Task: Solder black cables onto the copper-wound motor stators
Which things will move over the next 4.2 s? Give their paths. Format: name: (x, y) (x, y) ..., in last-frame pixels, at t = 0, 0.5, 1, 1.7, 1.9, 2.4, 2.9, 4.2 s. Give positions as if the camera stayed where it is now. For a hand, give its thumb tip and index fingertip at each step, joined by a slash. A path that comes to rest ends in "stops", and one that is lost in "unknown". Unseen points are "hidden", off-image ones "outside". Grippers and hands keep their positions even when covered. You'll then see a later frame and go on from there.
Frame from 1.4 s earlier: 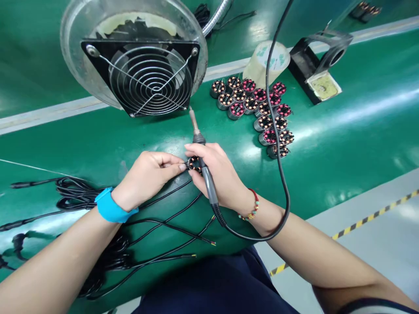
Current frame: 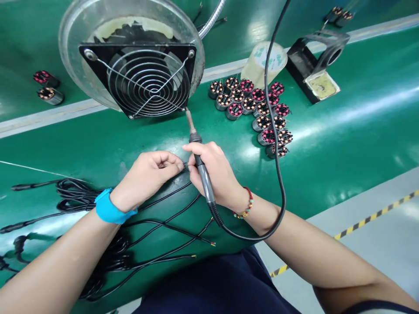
soldering iron: (201, 167) (202, 174) (201, 172) (209, 166) (213, 163) (216, 162) (215, 168) (235, 152)
copper-wound stator: (192, 163) (192, 164) (194, 164) (197, 158) (206, 154) (189, 142) (120, 123) (120, 123)
bundled black cable: (81, 190) (79, 190) (77, 191) (63, 196) (56, 195) (44, 184) (1, 183) (1, 183)
thin solder wire: (46, 171) (39, 168) (31, 169) outside hidden outside hidden outside
left hand: (185, 164)/(182, 170) (178, 163)/(175, 172) (181, 165)/(179, 172) (163, 145)/(169, 153) (125, 125)/(136, 135) (43, 182)/(53, 183) (108, 160)/(113, 158) (174, 162)/(177, 164)
right hand: (194, 164)/(179, 148) (194, 169)/(180, 155) (190, 166)/(179, 150) (195, 165)/(188, 144) (197, 162)/(192, 141) (200, 159)/(199, 139) (199, 163)/(192, 150) (221, 146)/(213, 136)

